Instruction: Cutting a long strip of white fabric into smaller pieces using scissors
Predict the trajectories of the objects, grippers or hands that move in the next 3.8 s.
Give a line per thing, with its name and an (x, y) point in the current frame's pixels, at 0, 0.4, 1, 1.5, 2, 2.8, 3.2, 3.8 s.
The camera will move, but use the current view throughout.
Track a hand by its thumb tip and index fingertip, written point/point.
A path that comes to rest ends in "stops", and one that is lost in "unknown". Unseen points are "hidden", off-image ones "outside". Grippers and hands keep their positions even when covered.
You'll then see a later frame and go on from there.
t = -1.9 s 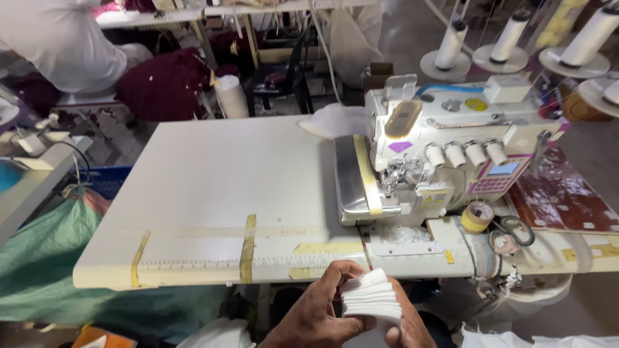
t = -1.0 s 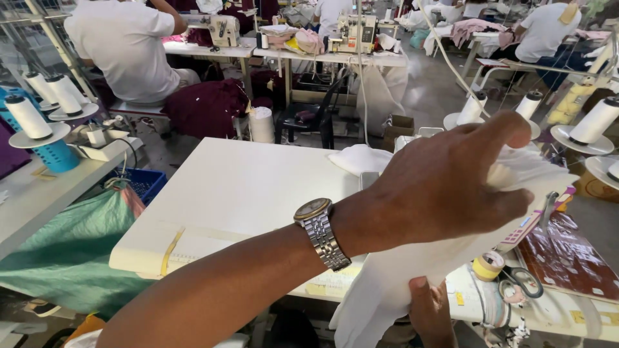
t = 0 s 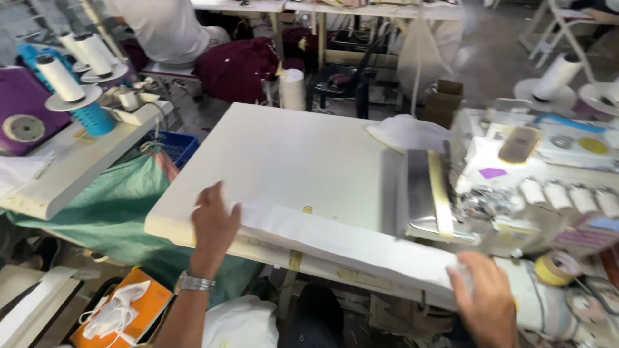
stack of long white fabric strips: (343, 242) (335, 240) (346, 245) (327, 231) (315, 228) (306, 232) (302, 232) (299, 233)
left hand: (237, 205)/(220, 182) (306, 210)/(307, 202) (296, 208)/(291, 212) (275, 199)/(274, 201) (205, 210)/(197, 206) (203, 209)/(199, 208) (203, 209)/(197, 209) (203, 211)/(192, 200)
right hand: (451, 272)/(460, 257) (328, 266)/(337, 220) (421, 281)/(417, 257) (388, 263)/(392, 242) (404, 270)/(404, 246) (411, 281)/(424, 253) (410, 279)/(421, 254) (441, 330)/(461, 307)

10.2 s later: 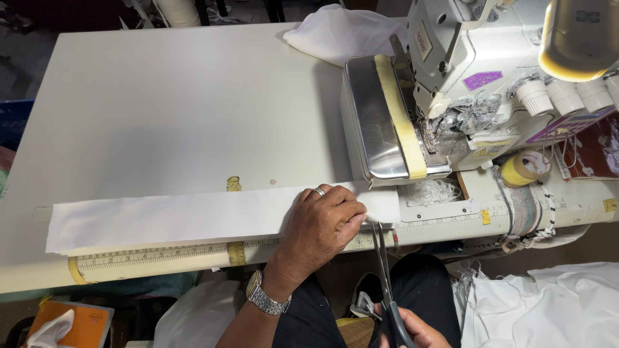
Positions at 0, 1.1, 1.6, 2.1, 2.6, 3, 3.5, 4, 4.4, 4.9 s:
dark-handled scissors: (389, 295) (390, 299) (396, 292) (400, 289) (396, 295) (386, 297) (379, 274) (373, 262) stops
right hand: (396, 342)/(376, 307) (414, 336)/(375, 312) (402, 335)/(383, 298) (406, 331)/(387, 295) (404, 343)/(385, 304) (395, 346)/(374, 308) (377, 313)/(367, 277) (363, 293)/(354, 262) (364, 290)/(352, 261) (367, 293)/(357, 264)

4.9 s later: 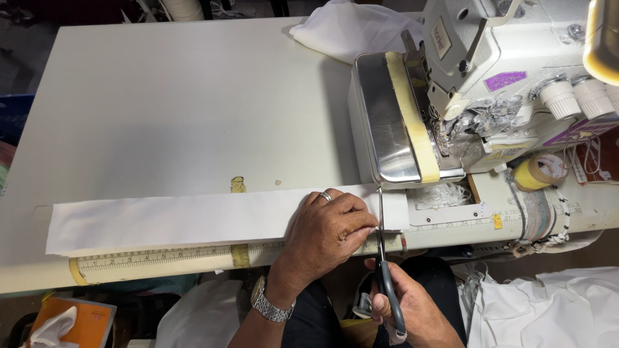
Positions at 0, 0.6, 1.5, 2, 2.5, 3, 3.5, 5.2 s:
stack of long white fabric strips: (228, 218) (238, 216) (246, 215) (244, 214) (240, 216) (238, 216) (237, 218) (273, 205)
dark-handled scissors: (383, 263) (372, 304) (362, 316) (365, 314) (384, 302) (393, 285) (391, 284) hidden
left hand: (369, 227)/(371, 227) (371, 224)/(374, 224) (371, 222)/(375, 221) (372, 222)/(376, 219) (370, 221)/(374, 220) (374, 223)/(373, 221) (372, 223)/(372, 223) (71, 202)/(45, 202)
right hand: (374, 297)/(364, 267) (363, 347)/(364, 303) outside/(355, 316) outside/(357, 316) outside/(368, 309) (396, 330)/(376, 292) (390, 327)/(376, 289) unknown

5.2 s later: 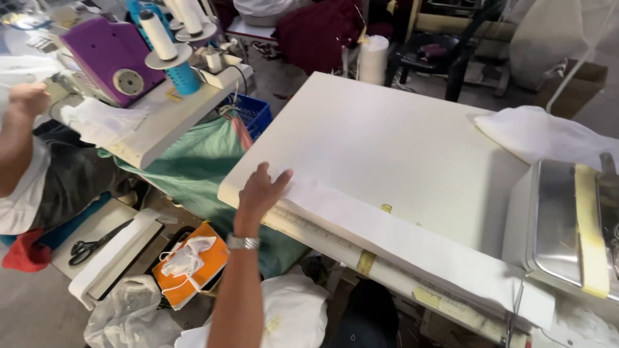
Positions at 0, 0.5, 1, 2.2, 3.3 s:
stack of long white fabric strips: (401, 244) (405, 243) (376, 237) (343, 218) (337, 217)
dark-handled scissors: hidden hidden (482, 344) (451, 312) (459, 296)
left hand: (290, 172)/(269, 165) (297, 187)/(282, 187) (277, 184)/(259, 184) (448, 280)/(453, 278) (448, 276)/(448, 278)

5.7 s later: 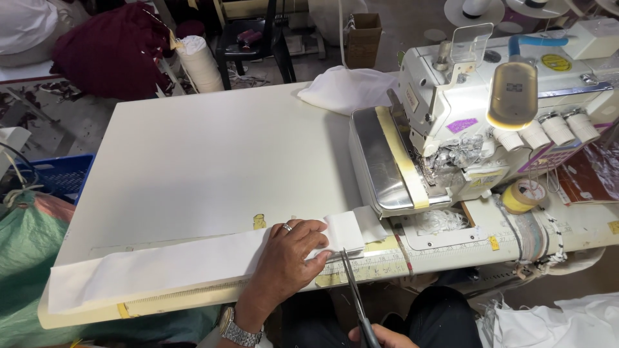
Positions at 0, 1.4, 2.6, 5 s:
dark-handled scissors: hidden (345, 269) (344, 256) (435, 283)

